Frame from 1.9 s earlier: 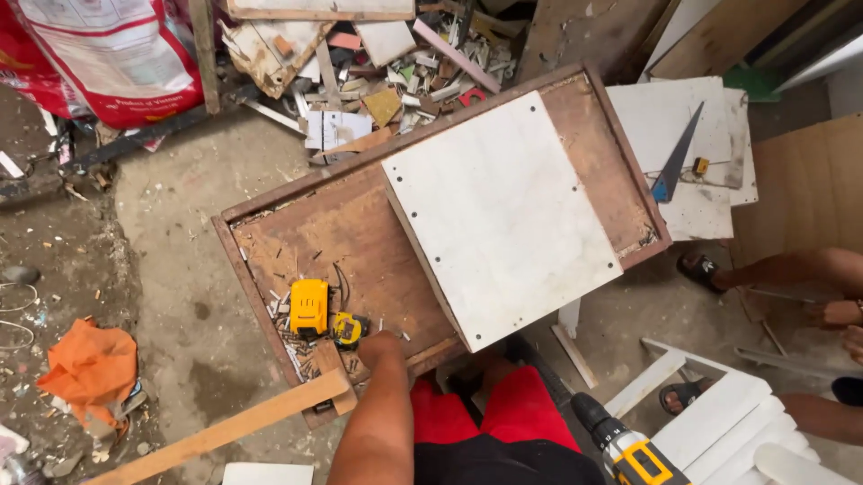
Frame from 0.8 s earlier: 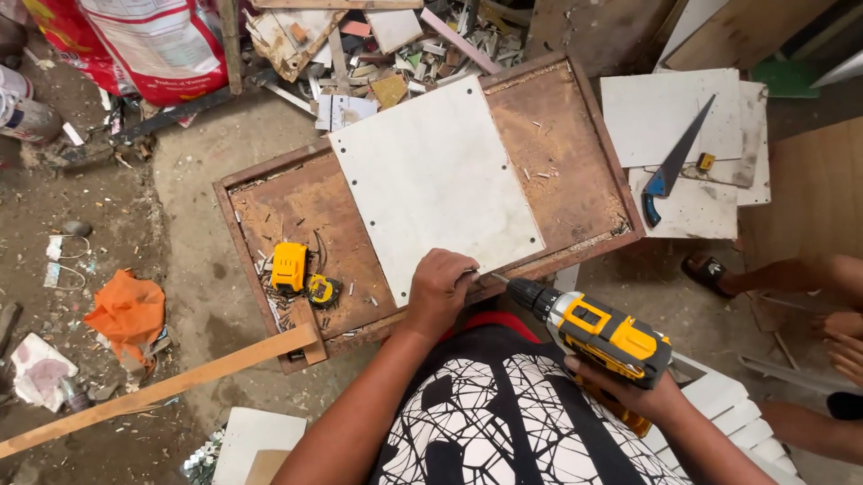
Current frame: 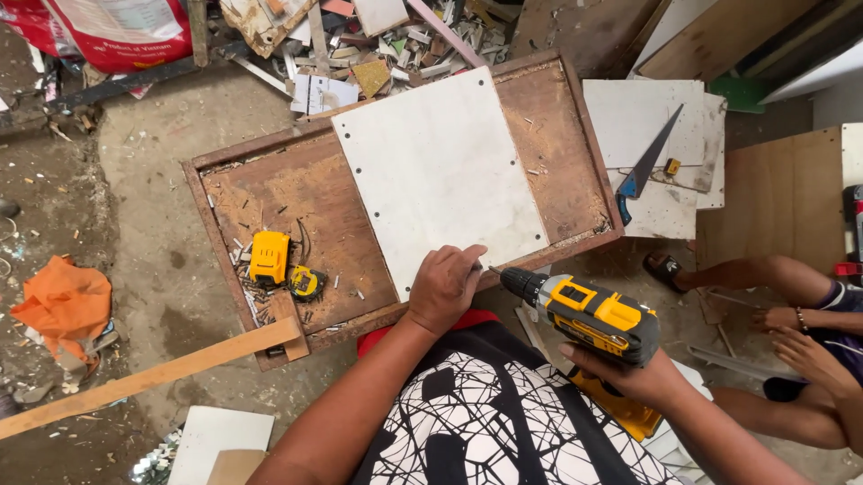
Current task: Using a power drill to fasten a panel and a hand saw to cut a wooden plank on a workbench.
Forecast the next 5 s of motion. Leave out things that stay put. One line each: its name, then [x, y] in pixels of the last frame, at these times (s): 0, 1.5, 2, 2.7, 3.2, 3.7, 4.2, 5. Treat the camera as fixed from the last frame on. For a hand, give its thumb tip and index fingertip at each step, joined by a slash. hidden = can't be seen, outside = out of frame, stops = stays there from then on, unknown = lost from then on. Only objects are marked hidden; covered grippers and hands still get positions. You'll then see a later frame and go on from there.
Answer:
yellow and black cordless drill: [597, 326] [559, 275] [559, 269] [560, 268] [566, 264] stops
left hand: [473, 267]/[482, 250] [556, 319]/[558, 227] [572, 286]/[554, 247] [574, 283]/[555, 246] [579, 282]/[562, 242] [583, 285]/[564, 243] [587, 278]/[569, 241] [590, 280]/[568, 243]
right hand: [568, 354]/[563, 324] [533, 304]/[557, 309] [538, 300]/[554, 294] [539, 299]/[557, 295] [543, 299]/[559, 295] [541, 295]/[555, 294] [549, 298]/[564, 300] [555, 299]/[568, 309]

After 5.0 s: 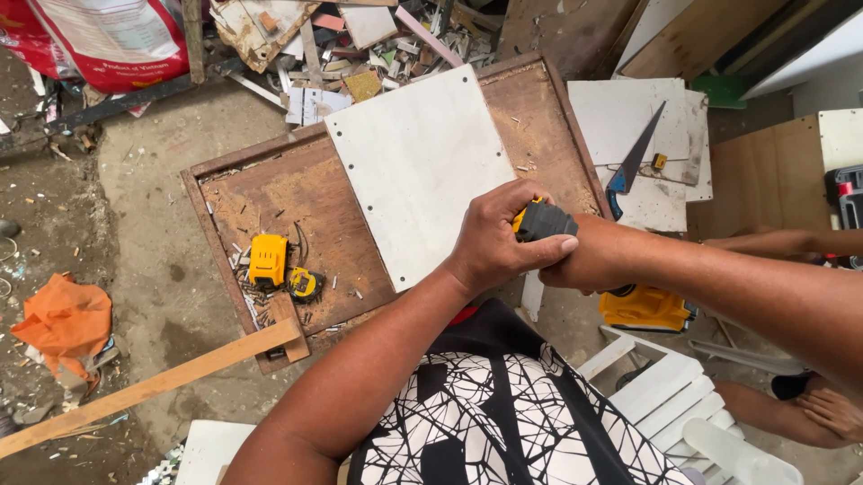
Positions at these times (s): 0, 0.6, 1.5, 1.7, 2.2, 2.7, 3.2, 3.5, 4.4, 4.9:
yellow and black cordless drill: [556, 233] [556, 234] [553, 229] [554, 228] [548, 228] [544, 228] [540, 231] [539, 234] [627, 224] [602, 336]
left hand: [571, 240]/[550, 210] [570, 243]/[550, 211] [567, 239]/[545, 209] [567, 237]/[546, 207] [560, 234]/[538, 205] [557, 236]/[536, 205] [553, 239]/[531, 206] [551, 243]/[530, 209] [449, 250]/[446, 228] [462, 242]/[453, 238]
right hand: [544, 271]/[557, 281] [541, 271]/[560, 284] [540, 270]/[557, 279] [540, 269]/[555, 276] [538, 266]/[546, 270] [532, 265]/[541, 266] [528, 260]/[537, 257] [529, 264]/[536, 259] [624, 261]/[624, 236] [575, 354]/[588, 362]

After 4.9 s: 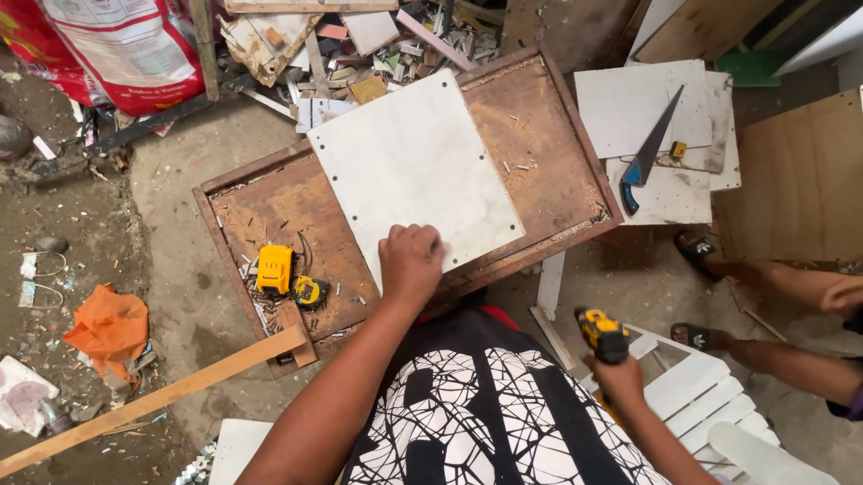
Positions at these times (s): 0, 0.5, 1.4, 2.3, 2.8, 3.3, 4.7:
yellow and black cordless drill: [604, 339] [607, 372] [609, 226] [584, 215] [584, 220] [576, 216] [625, 308]
left hand: [446, 251]/[437, 248] [463, 252]/[434, 245] [457, 269]/[434, 245] [457, 268]/[435, 246] [455, 267]/[435, 246] [515, 212]/[524, 172] [495, 229]/[490, 231]
right hand: [576, 358]/[591, 366] [586, 379]/[598, 376] [597, 270]/[598, 260] [587, 257]/[576, 239] [578, 265]/[592, 264] [574, 265]/[584, 254] [599, 335]/[610, 331]

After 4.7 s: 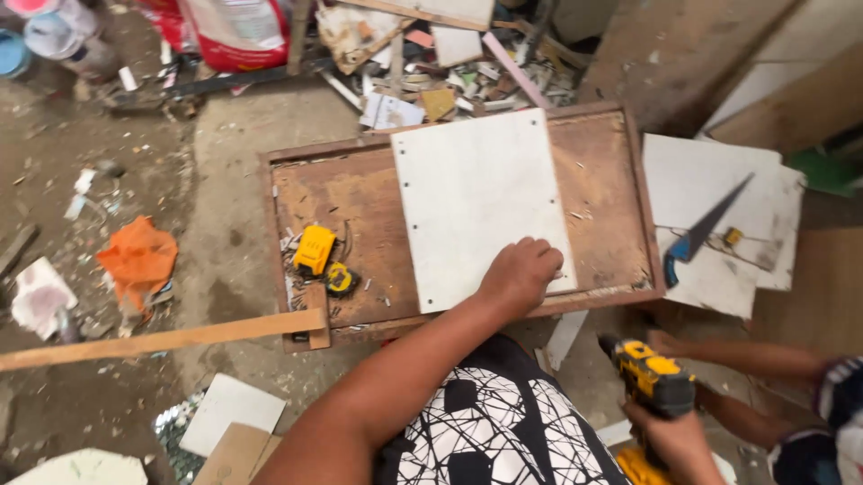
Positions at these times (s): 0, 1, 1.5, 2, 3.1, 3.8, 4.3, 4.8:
yellow and black cordless drill: [653, 381] hidden hidden [610, 434] [708, 315] [699, 298] stops
left hand: [546, 270]/[542, 271] [329, 225]/[327, 220] [328, 208]/[326, 208] [418, 232]/[422, 222] [564, 266]/[564, 262] [564, 263]/[566, 257] [569, 267]/[569, 266] [575, 275]/[572, 271]

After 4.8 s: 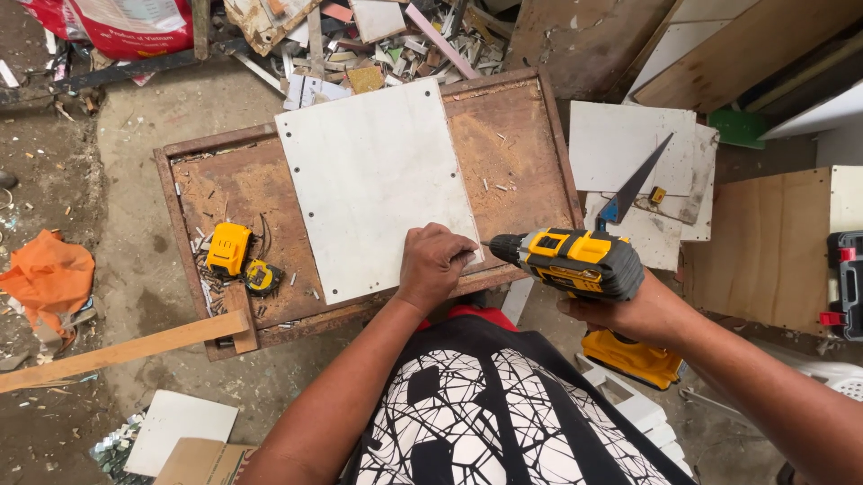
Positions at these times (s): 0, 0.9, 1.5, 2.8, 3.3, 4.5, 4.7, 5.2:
yellow and black cordless drill: [583, 271] [575, 274] [571, 273] [551, 248] stops
left hand: [477, 253]/[473, 249] [472, 258]/[477, 229] [473, 261]/[479, 233] [575, 265]/[550, 221] [575, 255]/[548, 221] [570, 258]/[541, 223] stops
right hand: [563, 304]/[577, 308] [556, 310]/[570, 314] [546, 309]/[575, 318] [541, 283]/[538, 272] [542, 280]/[541, 272] [533, 276]/[532, 269] stops

